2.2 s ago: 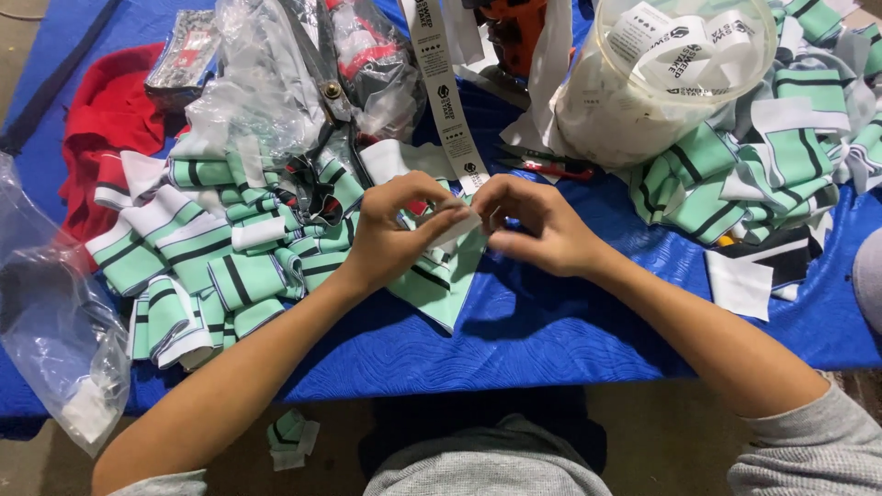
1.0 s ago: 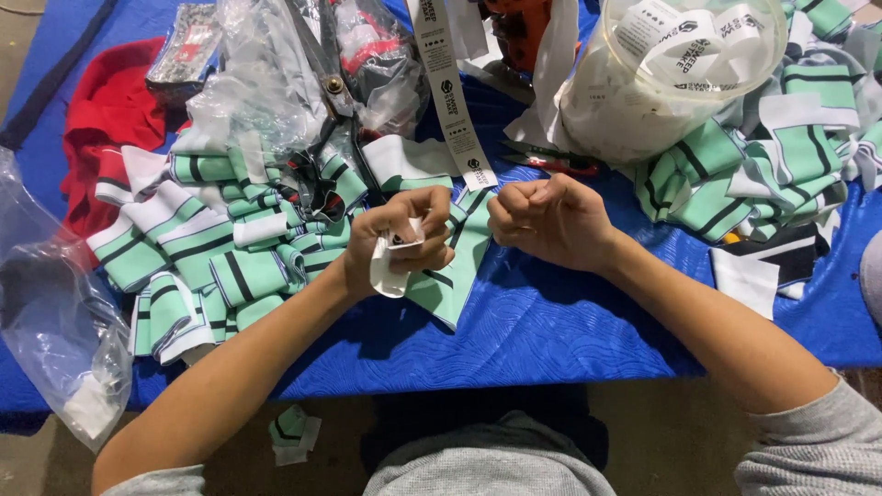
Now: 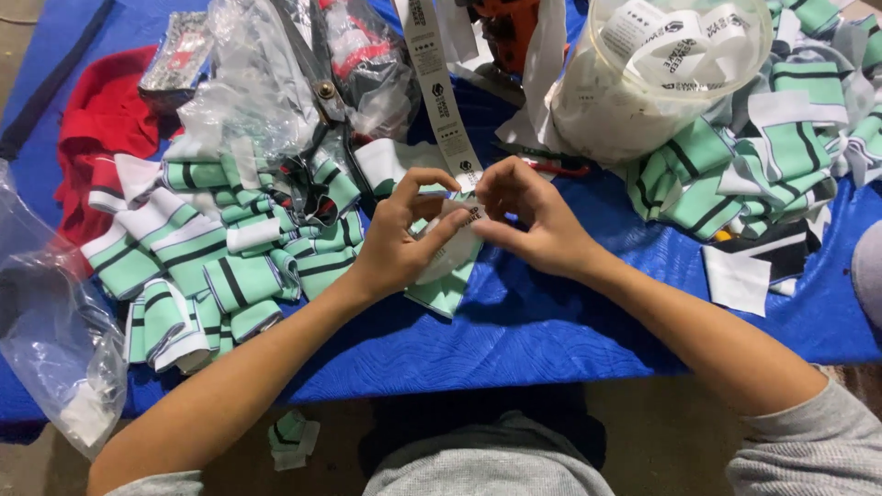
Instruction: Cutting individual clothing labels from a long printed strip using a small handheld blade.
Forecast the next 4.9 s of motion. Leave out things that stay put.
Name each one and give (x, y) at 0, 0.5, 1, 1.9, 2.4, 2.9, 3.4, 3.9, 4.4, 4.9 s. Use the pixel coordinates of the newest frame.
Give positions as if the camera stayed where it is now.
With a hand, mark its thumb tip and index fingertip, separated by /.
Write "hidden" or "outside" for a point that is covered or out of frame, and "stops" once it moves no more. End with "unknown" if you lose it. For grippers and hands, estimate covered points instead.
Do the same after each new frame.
white printed label piece: (456, 231) (482, 206) (492, 179) (454, 192) (462, 216) (464, 210) (617, 124) (641, 50) stops
left hand: (466, 219)/(459, 191) (481, 235)/(471, 218) (473, 221)/(466, 215) (457, 205)/(451, 197) (467, 226)/(470, 218) (471, 223)/(475, 209) (462, 211)/(463, 184) (481, 243)/(486, 199) (455, 204)/(466, 196) (477, 218)/(483, 199)
right hand: (472, 231)/(477, 189) (483, 214)/(487, 178) (512, 168)/(506, 166) (568, 160)/(567, 174) (480, 219)/(460, 196) (474, 213)/(474, 187) (599, 106)/(615, 111) (649, 79)/(648, 112) (518, 165)/(518, 163) (477, 182)/(469, 192)

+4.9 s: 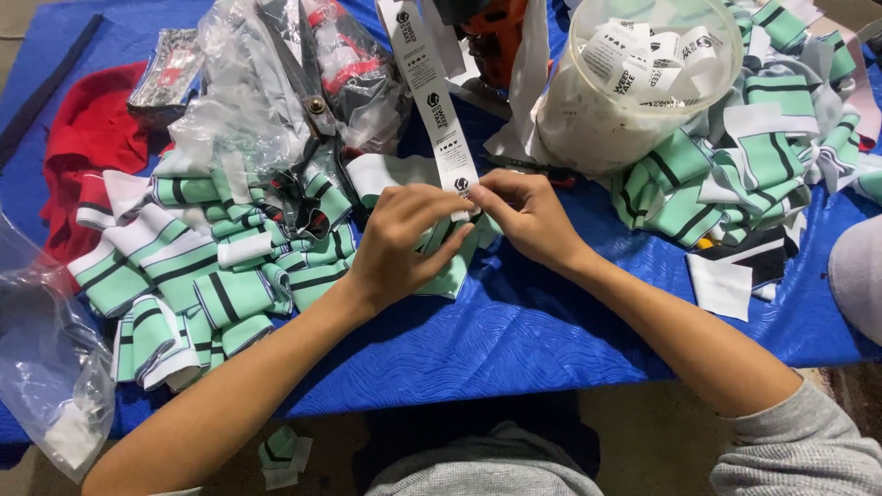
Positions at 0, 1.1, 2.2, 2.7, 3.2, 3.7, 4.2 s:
long white printed label strip: (438, 117) (433, 145) (429, 154) (438, 146) stops
small red and black thread snips: (540, 171) (540, 171) (511, 193) (497, 220) (490, 235) (501, 208) (506, 211)
left hand: (468, 225)/(473, 206) (456, 222)/(461, 194) (451, 230)/(455, 174) (460, 270)/(474, 199) (457, 257)/(464, 196) (449, 218)/(455, 193) (446, 218)/(447, 172)
right hand: (467, 190)/(460, 199) (456, 239)/(468, 259) (490, 205)/(483, 184) (498, 214)/(526, 253) (488, 226)/(527, 255) (469, 237)/(472, 232) (469, 228)/(468, 225)

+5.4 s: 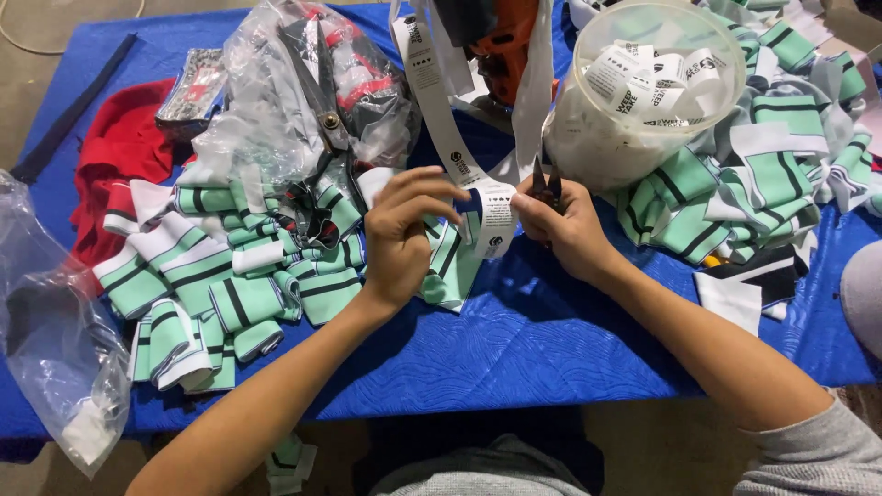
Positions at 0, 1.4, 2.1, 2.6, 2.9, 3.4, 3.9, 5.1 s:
long white printed label strip: (449, 145) (454, 151) (458, 148) (449, 150) (439, 158) (462, 161) (455, 164) (472, 171)
small red and black thread snips: (546, 187) (539, 188) (514, 202) (504, 225) (504, 222) (504, 229) (507, 236) (508, 246)
left hand: (414, 206)/(460, 226) (424, 205)/(450, 205) (459, 210)/(466, 173) (456, 207)/(467, 192) (464, 214)/(474, 196) (470, 230)/(477, 195) (482, 245)/(492, 195) (481, 254)/(493, 205)
right hand: (514, 196)/(511, 212) (508, 194)/(508, 210) (520, 184)/(482, 201) (513, 231)/(487, 218) (516, 230)/(490, 220) (523, 229)/(497, 218) (519, 239)/(490, 236) (509, 247)/(544, 276)

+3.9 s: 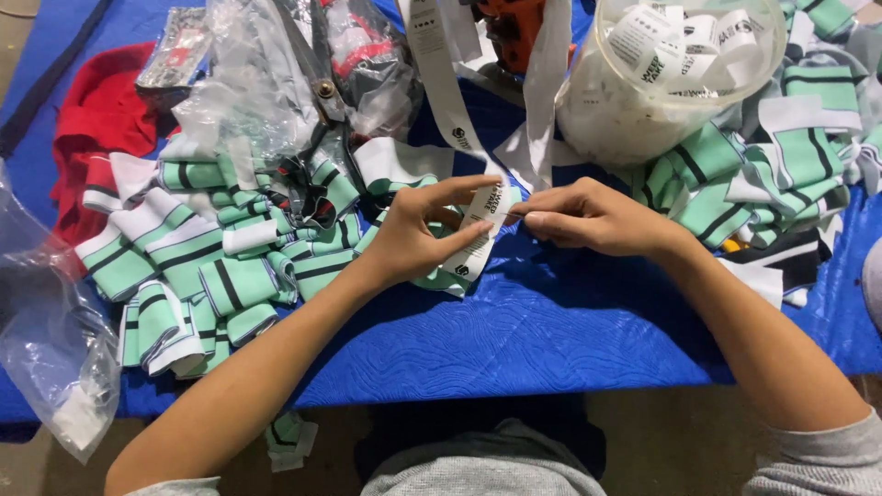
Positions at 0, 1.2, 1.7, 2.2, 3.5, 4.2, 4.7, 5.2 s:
long white printed label strip: (462, 138) (480, 145) (481, 145) (482, 145) (490, 146) stops
left hand: (488, 226)/(501, 172) (487, 235)/(502, 183) (488, 239)/(504, 186) (488, 240)/(505, 186) (491, 242)/(508, 188) stops
right hand: (529, 220)/(498, 217) (519, 229)/(555, 260) (514, 230)/(553, 260) (513, 231)/(549, 262) (523, 234)/(503, 242) (521, 232)/(503, 244) (521, 235)/(505, 247) (523, 233)/(516, 254)

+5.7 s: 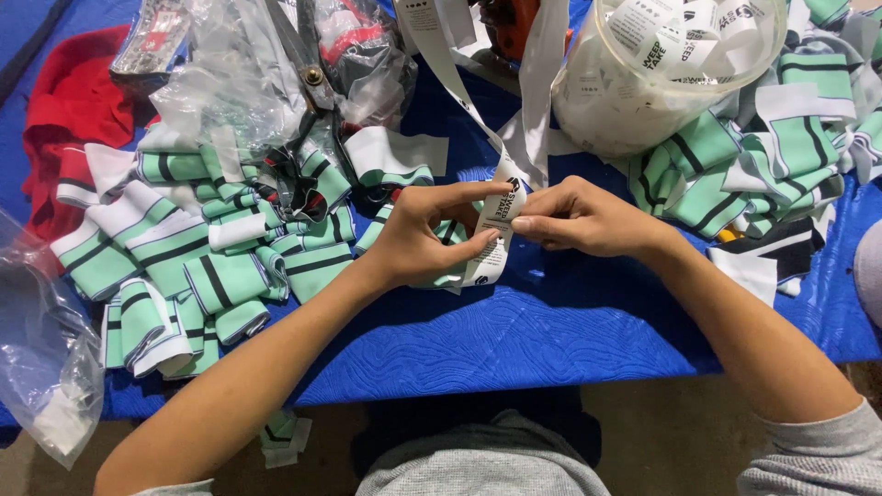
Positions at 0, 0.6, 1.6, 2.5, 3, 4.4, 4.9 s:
long white printed label strip: (489, 135) (490, 133) (489, 134) (453, 120) (451, 101) (471, 129) (449, 114)
small red and black thread snips: (510, 223) (507, 222) (505, 224) (542, 197) stops
white printed label piece: hidden hidden hidden (493, 194) (626, 72) (658, 9) (658, 9)
left hand: (491, 239)/(507, 187) (489, 239)/(508, 186) (493, 240)/(513, 184) (478, 193)/(468, 128) (490, 218)/(497, 204) (524, 306)/(527, 247) (502, 241)/(483, 158)
right hand: (516, 225)/(539, 255) (513, 226)/(543, 253) (511, 225)/(545, 251) (494, 219)/(513, 204) (613, 132)/(618, 81) (657, 75)/(670, 65) (531, 169)/(502, 226)

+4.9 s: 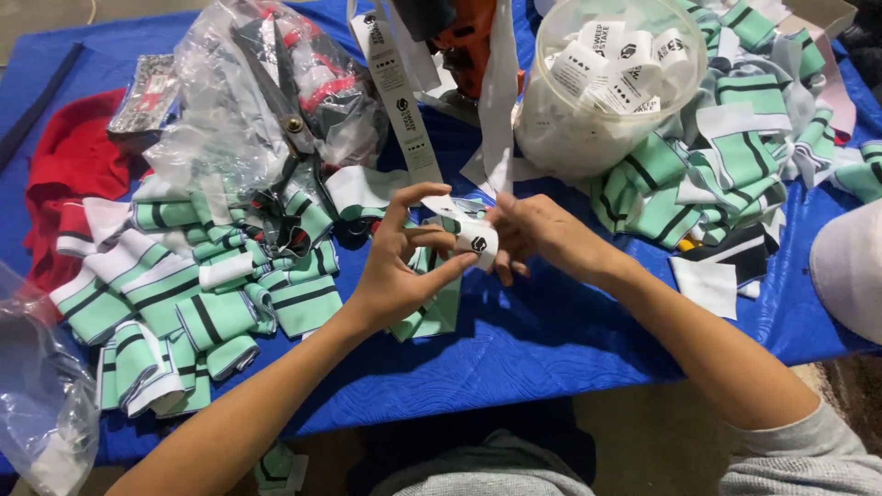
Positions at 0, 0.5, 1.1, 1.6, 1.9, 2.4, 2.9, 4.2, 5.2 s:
long white printed label strip: (418, 152) (420, 166) (419, 174) (422, 180) (415, 182) (415, 189) (445, 210) (419, 213) (429, 224)
small red and black thread snips: (498, 221) (498, 221) (498, 221) (498, 221) (498, 221) (498, 221) (498, 221) (484, 232) (446, 249)
left hand: (474, 263)/(450, 189) (439, 210)/(435, 171) (431, 201)/(411, 154) (429, 208)/(401, 157) (418, 206)/(396, 159) (425, 219)/(393, 156) (436, 225)/(416, 171) (429, 240)/(431, 220) (438, 272)/(442, 213)
right hand: (497, 196)/(475, 249) (462, 286)/(462, 282) (468, 302)/(480, 308) (471, 291)/(466, 295) (471, 316)/(467, 322) (479, 244)/(492, 267) (468, 259)/(473, 268) (500, 217)/(465, 224) (463, 248)/(483, 278)

